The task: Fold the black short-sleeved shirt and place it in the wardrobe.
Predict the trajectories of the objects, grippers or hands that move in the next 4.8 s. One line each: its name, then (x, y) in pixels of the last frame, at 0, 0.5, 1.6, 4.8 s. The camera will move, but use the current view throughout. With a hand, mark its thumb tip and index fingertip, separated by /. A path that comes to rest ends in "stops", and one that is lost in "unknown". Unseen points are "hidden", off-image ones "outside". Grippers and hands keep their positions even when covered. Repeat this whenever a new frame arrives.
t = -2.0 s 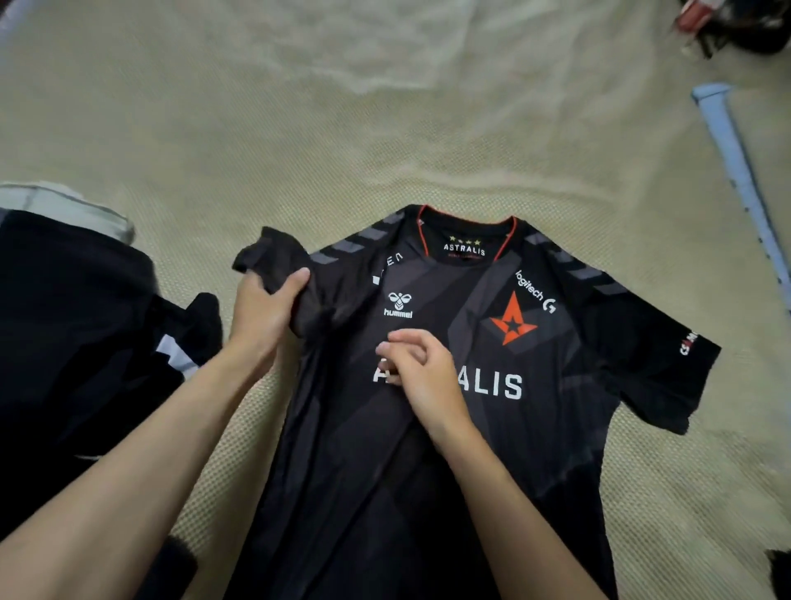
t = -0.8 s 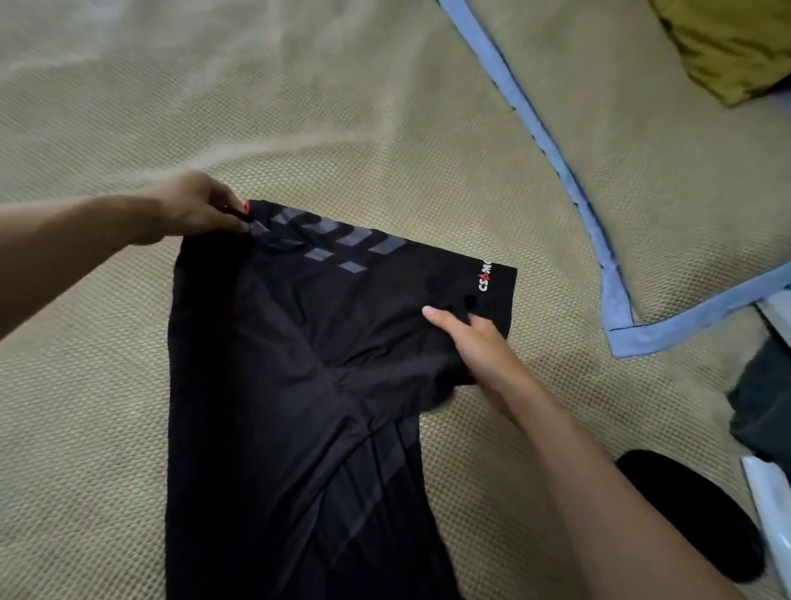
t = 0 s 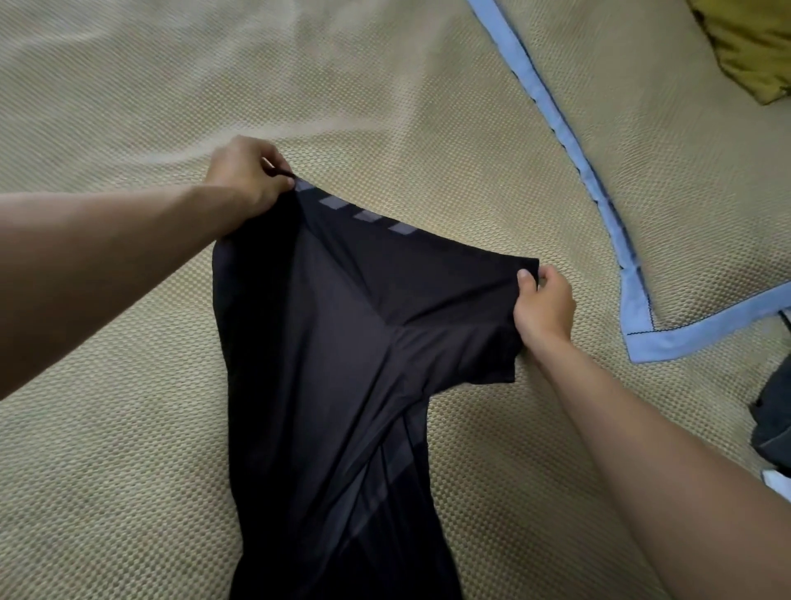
black Astralis jersey with red star: (334, 414) (345, 439) (353, 513) (362, 464)
left hand: (288, 175)/(287, 171) (290, 469)/(281, 457) outside (265, 193)/(227, 149)
right hand: (529, 268)/(525, 273) (491, 379)/(532, 355) outside (459, 583)/outside

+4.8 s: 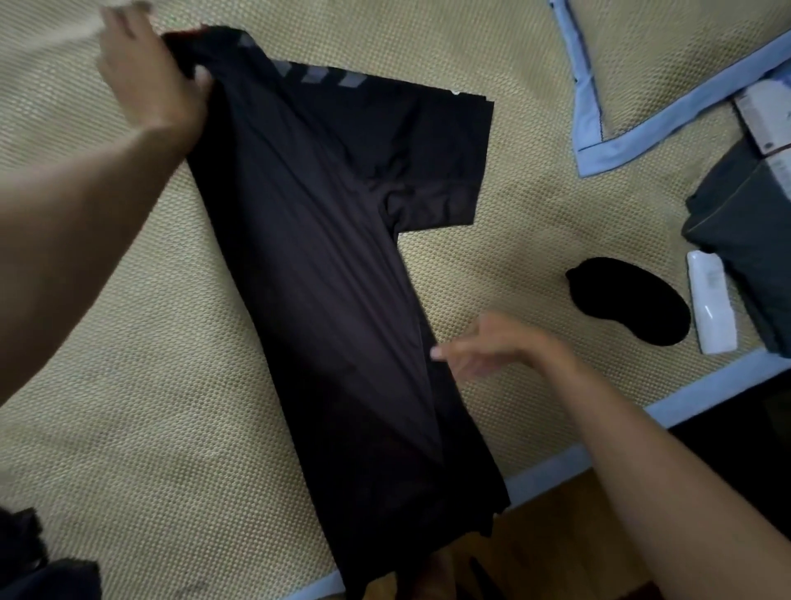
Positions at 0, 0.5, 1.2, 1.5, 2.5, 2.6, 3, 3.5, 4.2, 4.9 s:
black Astralis jersey with red star: (346, 291) (344, 286) (332, 299) (332, 289) (366, 389) (369, 393) (369, 401) (363, 484) (379, 465) hidden
left hand: (193, 51)/(138, 3) (363, 160)/(345, 115) (190, 125)/(154, 116) (217, 77)/(212, 79) (318, 524)/(340, 509) (318, 548)/(339, 523) (304, 314)/(280, 266) (296, 446)/(295, 433) (354, 448)/(336, 387) unknown
right hand: (433, 358)/(455, 371) (438, 158)/(442, 166) (344, 145)/(356, 148) (314, 124)/(317, 122) (465, 446)/(447, 439) (476, 469)/(453, 456) (374, 307)/(371, 254) (475, 404)/(502, 398) (398, 439)/(414, 383) unknown

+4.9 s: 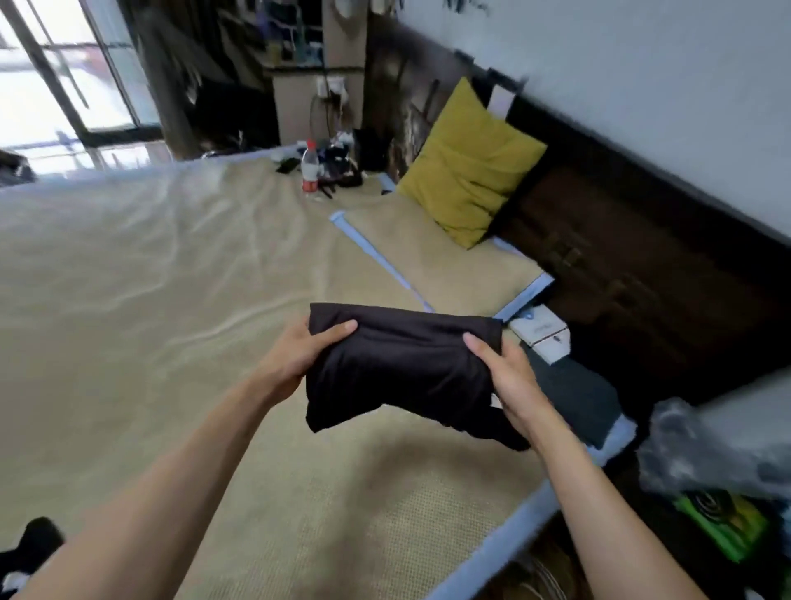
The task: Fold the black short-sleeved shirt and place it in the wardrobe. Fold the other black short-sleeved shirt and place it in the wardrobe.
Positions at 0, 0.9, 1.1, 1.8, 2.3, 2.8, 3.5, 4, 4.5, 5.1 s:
black Vitality jersey with yellow pattern: (27, 550) (27, 550) (27, 550) (27, 550) (27, 550) (27, 550) (27, 550) (27, 550) (27, 550) outside

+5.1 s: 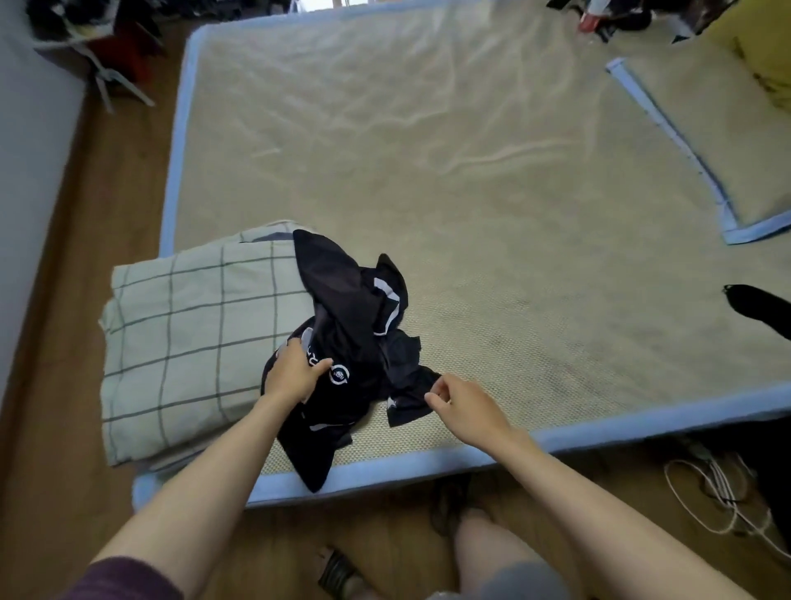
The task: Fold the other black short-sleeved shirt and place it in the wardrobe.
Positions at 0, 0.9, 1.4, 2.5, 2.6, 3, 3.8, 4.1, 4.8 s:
black Vitality jersey with yellow pattern: (346, 353) (379, 261) (484, 171) outside outside outside outside outside outside
left hand: (328, 361)/(303, 357) (299, 267)/(326, 271) outside outside outside outside (693, 70)/(722, 63) outside outside
right hand: (427, 394)/(434, 400) (410, 221)/(395, 182) (412, 147)/outside outside outside outside unknown

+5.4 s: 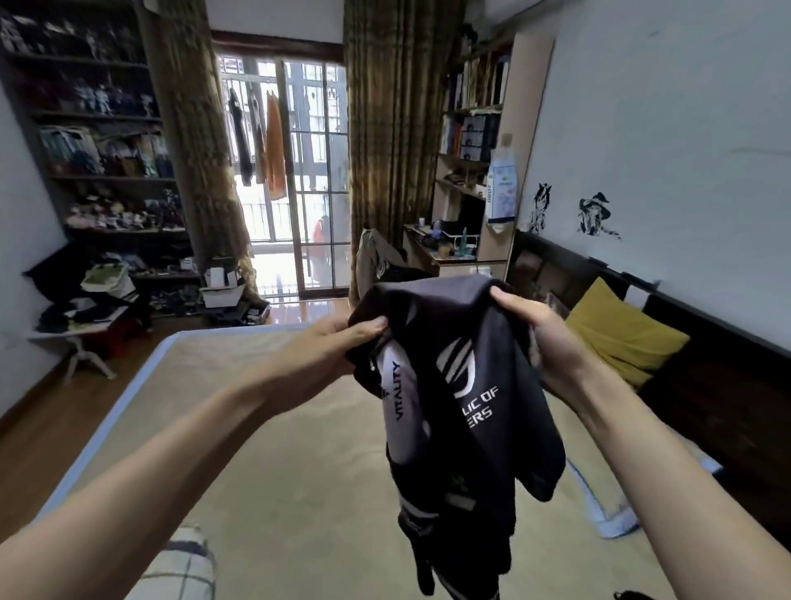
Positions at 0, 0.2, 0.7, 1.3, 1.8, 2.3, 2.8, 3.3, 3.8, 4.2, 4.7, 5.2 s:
black Vitality jersey with yellow pattern: (457, 427) (431, 459) (519, 439) (587, 479) (493, 578) outside hidden outside outside outside (357, 583) (358, 579)
left hand: (390, 324)/(397, 344) (438, 314)/(449, 325) (423, 404)/(431, 405) (473, 416)/(467, 423) (382, 314)/(367, 336) (202, 407)/(195, 445) unknown
right hand: (488, 290)/(464, 294) (459, 324)/(455, 292) (526, 271)/(496, 279) (564, 316)/(535, 315) (556, 337)/(535, 341) (558, 426)/(499, 436) unknown

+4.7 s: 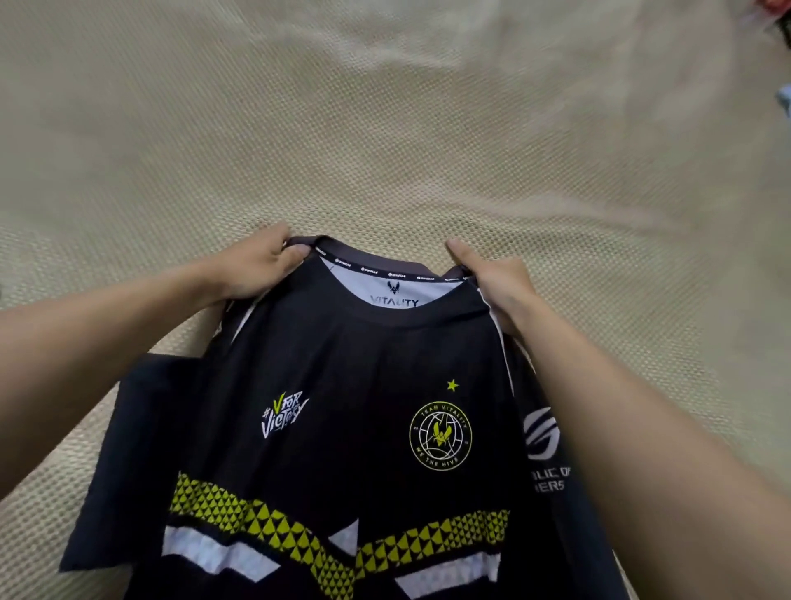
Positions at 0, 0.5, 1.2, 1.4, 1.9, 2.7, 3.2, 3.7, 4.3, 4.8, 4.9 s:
black Vitality jersey with yellow pattern: (352, 501) (354, 501) (370, 532) (371, 534) (388, 555) (384, 552) (375, 538) (375, 547) (373, 566) (361, 586) outside
left hand: (305, 245)/(291, 256) (301, 233)/(293, 260) (497, 302)/(449, 281) (498, 291)/(460, 299) (487, 286)/(470, 298) (476, 272)/(474, 288) (473, 287)/(463, 278) (475, 292)/(469, 290) (334, 363)/(323, 314) (127, 456)/(106, 439) (78, 430)/(74, 429)
right hand: (444, 239)/(449, 278) (462, 240)/(476, 254) (629, 456)/(662, 500) (616, 548)/(634, 594) (704, 550)/(691, 549) (764, 488)/(741, 474) (661, 528)/(676, 547) (650, 588)/(707, 566) (570, 520)/(598, 475) (184, 464)/(217, 409) (172, 460)/(217, 402)

